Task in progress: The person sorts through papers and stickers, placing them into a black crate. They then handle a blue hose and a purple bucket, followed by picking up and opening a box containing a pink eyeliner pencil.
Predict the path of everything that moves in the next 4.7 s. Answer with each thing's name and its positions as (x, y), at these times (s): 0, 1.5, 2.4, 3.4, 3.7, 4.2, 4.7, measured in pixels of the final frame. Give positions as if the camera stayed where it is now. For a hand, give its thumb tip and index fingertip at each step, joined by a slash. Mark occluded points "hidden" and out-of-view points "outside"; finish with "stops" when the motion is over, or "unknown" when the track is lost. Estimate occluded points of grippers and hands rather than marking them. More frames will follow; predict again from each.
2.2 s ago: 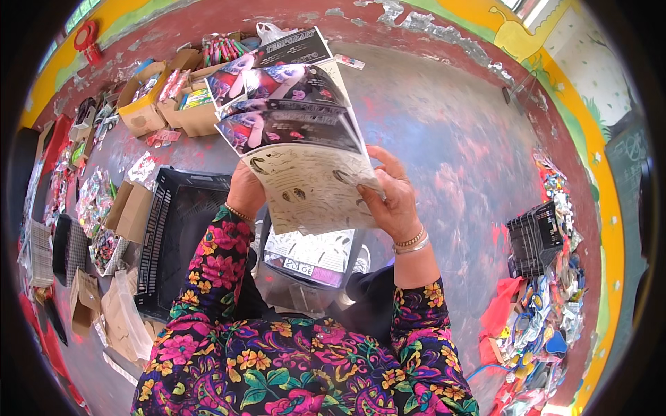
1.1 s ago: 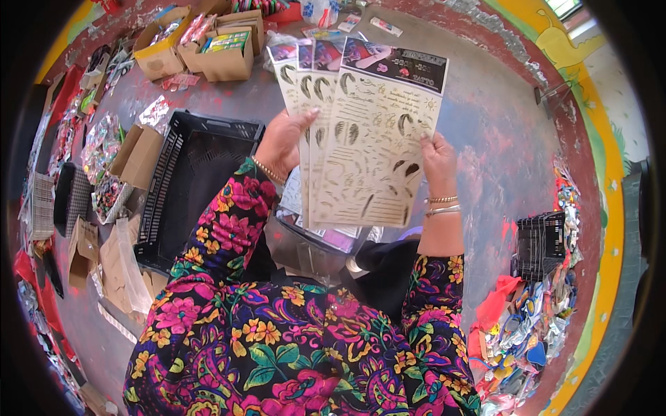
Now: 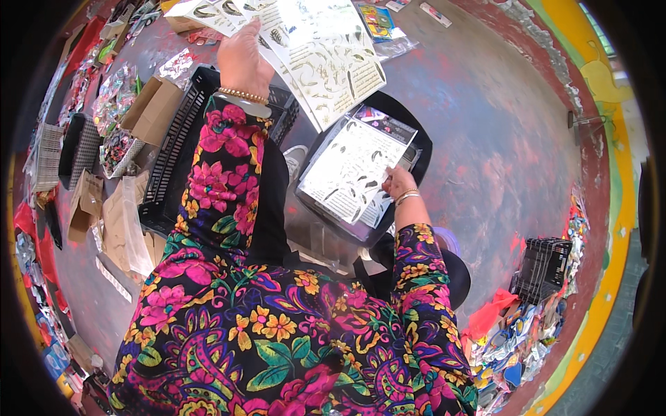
gold feather tattoo sticker sheet: (359, 166) (364, 170) (393, 203) (393, 203) (393, 203) hidden hidden
gold feather tattoo sticker sheet: (325, 50) (339, 59) (386, 82) (411, 113) (435, 116) (376, 170) (370, 178)
gold feather tattoo sticker sheet: hidden hidden hidden (359, 36) (356, 54) (348, 70) (354, 76)
left hand: (256, 17)/(260, 8) (269, 21)/(272, 12) (330, 43)/(339, 36) (365, 53)/(373, 48) (327, 23)/(325, 11) (315, 22)/(315, 12) (318, 25)/(320, 16)
right hand: (386, 166)/(385, 165) (371, 190)/(370, 191) (437, 106)/(426, 104) (458, 123)/(455, 120) (466, 135)/(464, 132) (405, 179)/(401, 176) (399, 187)/(393, 188)

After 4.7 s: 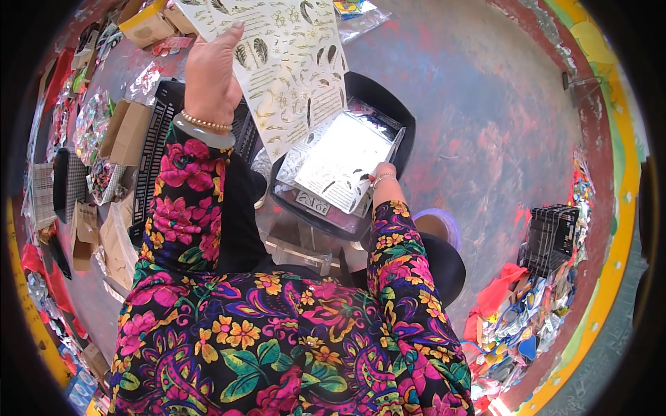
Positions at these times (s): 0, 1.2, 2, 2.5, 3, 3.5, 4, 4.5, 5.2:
gold feather tattoo sticker sheet: (286, 64) (314, 68) (339, 104) (357, 125) (326, 151) (249, 175) (300, 142) (313, 148) (295, 198)
gold feather tattoo sticker sheet: hidden hidden (293, 23) (301, 31) (283, 45) (279, 40) (255, 44) (262, 45) (280, 59)
left hand: (235, 23)/(239, 13) (270, 26)/(276, 16) (317, 53)/(324, 44) (313, 45)/(328, 40) (241, 15)/(250, 9) (237, 17)/(244, 8) (189, 28)/(195, 16) (192, 25)/(197, 13) (233, 32)/(243, 23)
right hand: (379, 166)/(374, 167) (378, 113)/(380, 112) (423, 96)/(422, 83) (438, 116)/(432, 103) (430, 126)/(429, 118) (371, 152)/(367, 142) (354, 151)/(351, 145) (357, 160)/(354, 160) (358, 151)/(361, 148)

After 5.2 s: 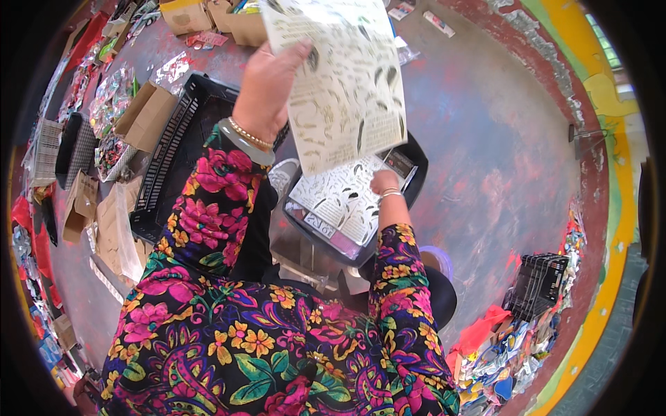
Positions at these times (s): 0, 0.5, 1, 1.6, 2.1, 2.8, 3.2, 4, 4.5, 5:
gold feather tattoo sticker sheet: (343, 83) (408, 140) (433, 143) (415, 113) (435, 121) (359, 180) (365, 191) (363, 187) (348, 221) (348, 221)
gold feather tattoo sticker sheet: hidden hidden (386, 53) (352, 37) (341, 57) (333, 58) (340, 67) (352, 82) (397, 102) (430, 111)
left hand: (308, 42)/(317, 37) (390, 106)/(397, 106) (383, 96)/(396, 95) (361, 69)/(368, 63) (310, 28)/(314, 20) (293, 23)/(292, 16) (304, 24)/(303, 13) (315, 35)/(318, 27) (372, 87)/(381, 84) (378, 103)/(384, 101)
right hand: (373, 183)/(376, 181) (466, 140)/(464, 137) (481, 143)/(473, 134) (448, 153)/(444, 143) (460, 159)/(457, 151) (375, 211)/(375, 206) (379, 211)/(377, 211) (352, 209)/(355, 202) (459, 136)/(447, 124) (463, 158)/(468, 147)

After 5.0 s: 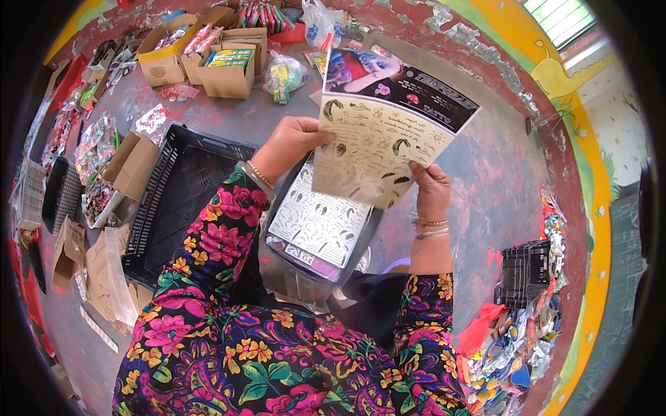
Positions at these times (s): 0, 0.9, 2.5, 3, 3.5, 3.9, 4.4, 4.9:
gold feather tattoo sticker sheet: (380, 135) (342, 211) (315, 211) (323, 203) (309, 211) stops
left hand: (332, 137)/(336, 135) (303, 97)/(312, 108) (302, 111)/(312, 121) (312, 112)/(323, 123) (345, 138)/(346, 153) (319, 143)/(314, 156) (155, 250)/(146, 258) (163, 257)/(164, 259)
right hand: (413, 165)/(415, 155) (380, 205)/(377, 204) (334, 229)/(336, 226) (308, 242)/(314, 215) (319, 234)/(323, 217) (294, 222)/(295, 209) (351, 202)/(352, 195) (336, 200)/(336, 193)

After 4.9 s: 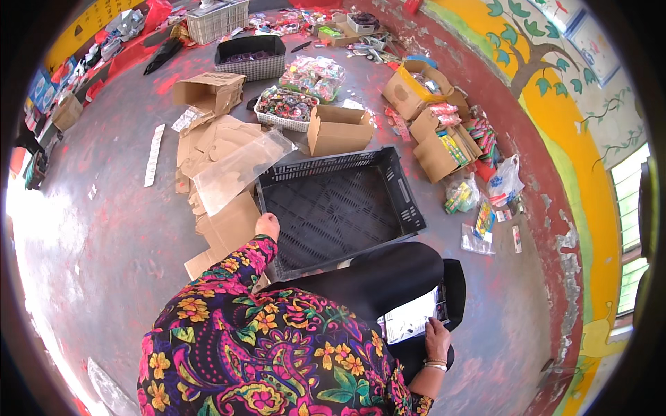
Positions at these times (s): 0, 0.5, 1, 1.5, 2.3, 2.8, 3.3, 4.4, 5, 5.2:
large black slotted plastic crate: (335, 213) (334, 211) (336, 207) (339, 203) (342, 203) (344, 204) (341, 202) (332, 194) (429, 178) (480, 202)
left hand: (272, 216)/(269, 217) (272, 236)/(271, 239) (273, 236)/(271, 235) (281, 210)/(280, 215) (296, 228)/(290, 230) (295, 228)/(293, 229) (286, 229)/(284, 227) (235, 218)/(240, 217) (303, 193)/(309, 188) (352, 188)/(362, 180)
right hand: (428, 323)/(431, 319) (422, 324)/(424, 320) (417, 324)/(419, 319) (414, 325)/(415, 319) (411, 326)/(412, 320) (409, 326)/(412, 321) (408, 326)/(410, 320) (426, 309)/(429, 303) (440, 256)/(434, 249) (460, 262)/(455, 254)

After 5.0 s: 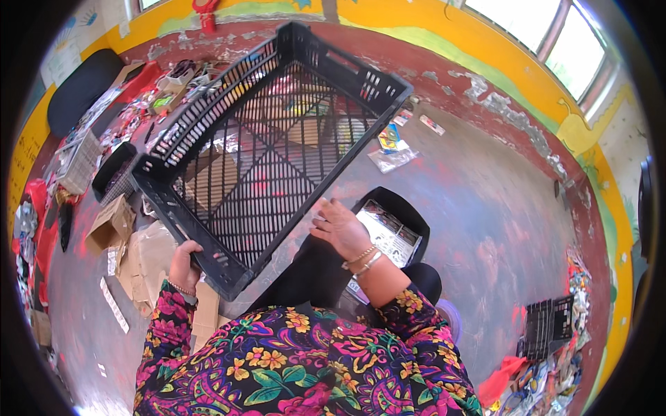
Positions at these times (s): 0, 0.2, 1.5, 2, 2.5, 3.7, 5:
large black slotted plastic crate: (268, 156) (307, 137) (487, 243) (481, 251) stops
left hand: (198, 247)/(200, 240) (215, 217)/(219, 205) (379, 260)/(381, 257) (383, 256)/(386, 253) (395, 260)/(380, 260) (367, 295)/(362, 297) (354, 279)/(359, 278)
right hand: (327, 203)/(325, 200) (342, 193)/(340, 190) (483, 260)/(477, 258) (474, 237)/(468, 236) (438, 309)/(439, 311) (355, 318)/(357, 319) (356, 314)/(356, 313)

